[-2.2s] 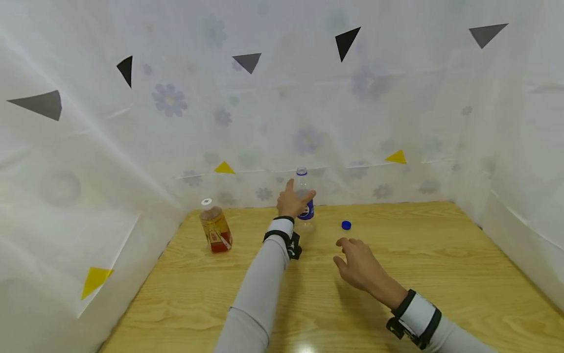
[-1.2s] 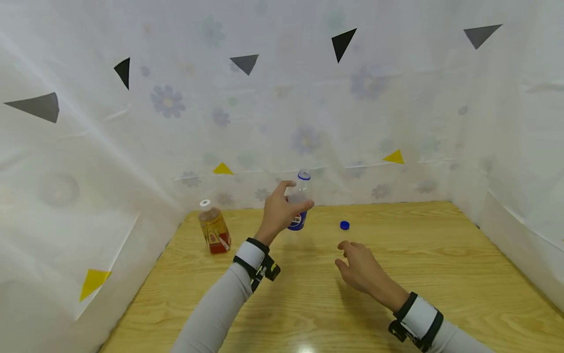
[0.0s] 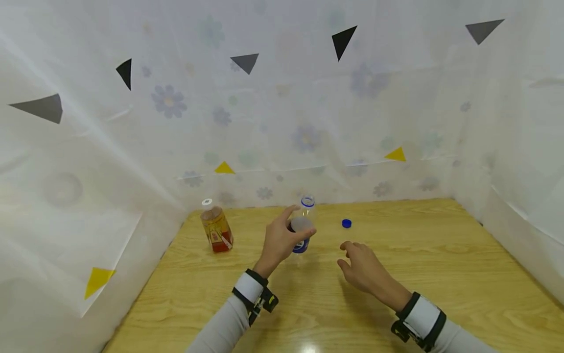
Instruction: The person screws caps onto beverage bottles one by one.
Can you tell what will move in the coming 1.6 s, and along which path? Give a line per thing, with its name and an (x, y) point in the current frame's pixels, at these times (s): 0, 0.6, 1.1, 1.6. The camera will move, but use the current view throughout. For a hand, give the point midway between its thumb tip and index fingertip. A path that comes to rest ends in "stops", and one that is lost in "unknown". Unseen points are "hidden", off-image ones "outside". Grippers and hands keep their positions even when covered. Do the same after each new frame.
right hand: (342, 256) (340, 256) (335, 220) (346, 182)

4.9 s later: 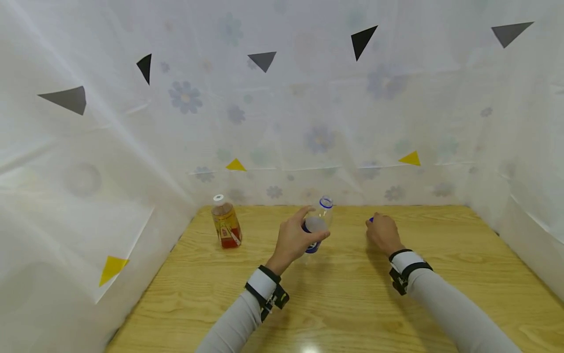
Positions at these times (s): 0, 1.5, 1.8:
blue bottle cap: (371, 221) (354, 210) (341, 191)
right hand: (373, 226) (352, 212) (343, 194)

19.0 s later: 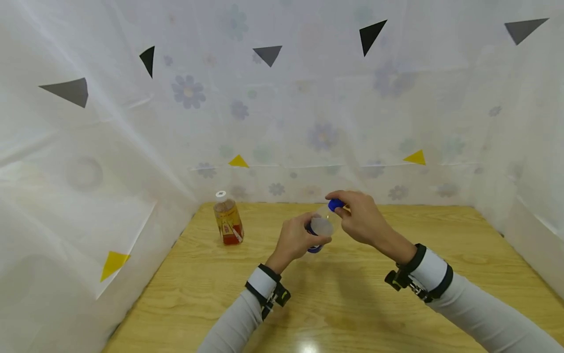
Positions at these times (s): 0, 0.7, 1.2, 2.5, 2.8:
clear plastic bottle with blue label: (320, 231) (321, 231) (320, 232) (314, 222) hidden
blue bottle cap: (336, 204) (338, 205) (336, 205) (323, 190) hidden
left hand: (329, 229) (331, 230) (330, 231) (321, 215) unknown

